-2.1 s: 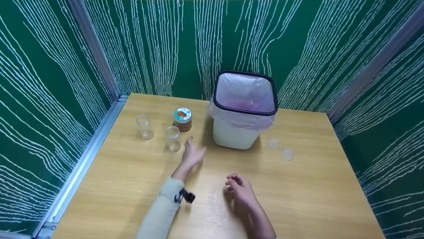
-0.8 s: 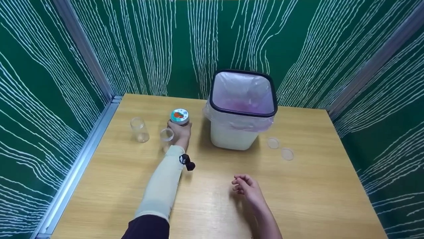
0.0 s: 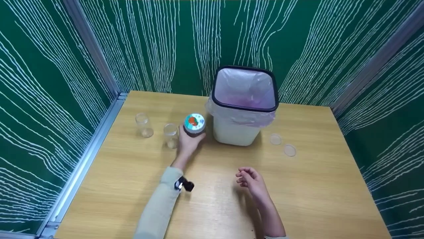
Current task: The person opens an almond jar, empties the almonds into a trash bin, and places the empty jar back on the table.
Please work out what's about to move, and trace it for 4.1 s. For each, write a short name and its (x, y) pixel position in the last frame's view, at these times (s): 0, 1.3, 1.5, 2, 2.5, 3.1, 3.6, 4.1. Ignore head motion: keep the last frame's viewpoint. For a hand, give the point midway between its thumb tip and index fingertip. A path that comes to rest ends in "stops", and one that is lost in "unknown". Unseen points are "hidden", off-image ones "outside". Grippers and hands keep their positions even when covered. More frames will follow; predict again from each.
clear plastic almond jar: (194, 131) (214, 164) (216, 165) (223, 168) (224, 169) (225, 170) stops
jar lid with colorful label and white underside: (195, 122) (226, 160) (229, 162) (237, 166) (240, 167) (239, 167) (239, 174) (240, 174)
left hand: (204, 127) (226, 162) (229, 163) (236, 167) (234, 170) (234, 172) stops
right hand: (248, 169) (249, 160) (247, 156) (241, 163) (244, 166) (244, 165) (243, 174) (253, 162)

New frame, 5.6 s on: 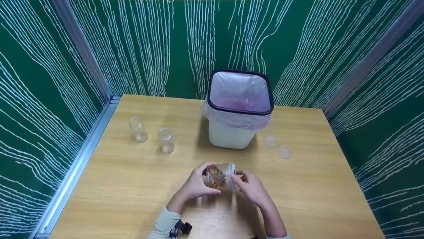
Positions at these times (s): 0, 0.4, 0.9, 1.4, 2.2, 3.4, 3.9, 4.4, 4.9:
jar lid with colorful label and white underside: (232, 175) (233, 177) (233, 175) (232, 175) (233, 174) (236, 176) (243, 177) (254, 168) (263, 172)
right hand: (242, 172) (240, 175) (245, 166) (240, 172) (240, 168) (242, 172) (249, 175) (263, 165) (274, 168)

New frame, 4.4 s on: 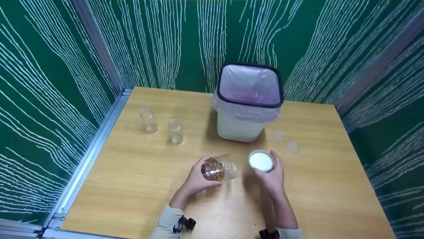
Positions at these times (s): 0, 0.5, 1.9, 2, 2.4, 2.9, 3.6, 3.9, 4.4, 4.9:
clear plastic almond jar: (219, 168) (221, 172) (218, 174) stops
jar lid with colorful label and white underside: (261, 161) (270, 165) (288, 152) (287, 151) (282, 150) (279, 152) (281, 156) stops
right hand: (271, 160) (281, 162) (298, 151) (297, 150) (291, 149) (288, 151) (295, 135) (302, 118) (301, 90) (291, 84)

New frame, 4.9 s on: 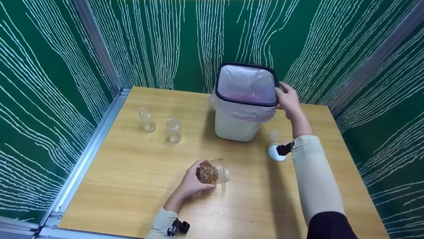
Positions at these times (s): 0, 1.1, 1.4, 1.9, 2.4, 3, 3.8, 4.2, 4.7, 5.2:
clear plastic almond jar: (213, 171) (209, 103) (213, 84) (229, 72) (231, 74) (233, 73) (234, 73) (238, 78) (234, 81) (225, 67)
left hand: (220, 171) (214, 104) (219, 84) (233, 71) (235, 72) (236, 71) (238, 70) (243, 74) (237, 76) (232, 66)

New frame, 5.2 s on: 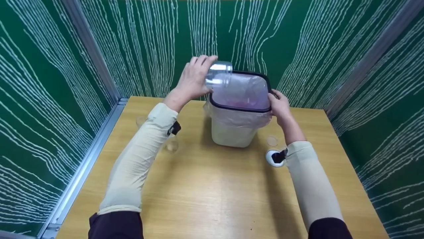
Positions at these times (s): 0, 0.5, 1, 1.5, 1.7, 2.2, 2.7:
clear plastic almond jar: (218, 75) (190, 77) (146, 92) (137, 123) (140, 130) (146, 140) (148, 143)
left hand: (224, 73) (198, 77) (157, 94) (149, 123) (150, 131) (156, 138) (159, 141)
right hand: (279, 90) (286, 104) (292, 122) (297, 131) (296, 132) (293, 136) (293, 142)

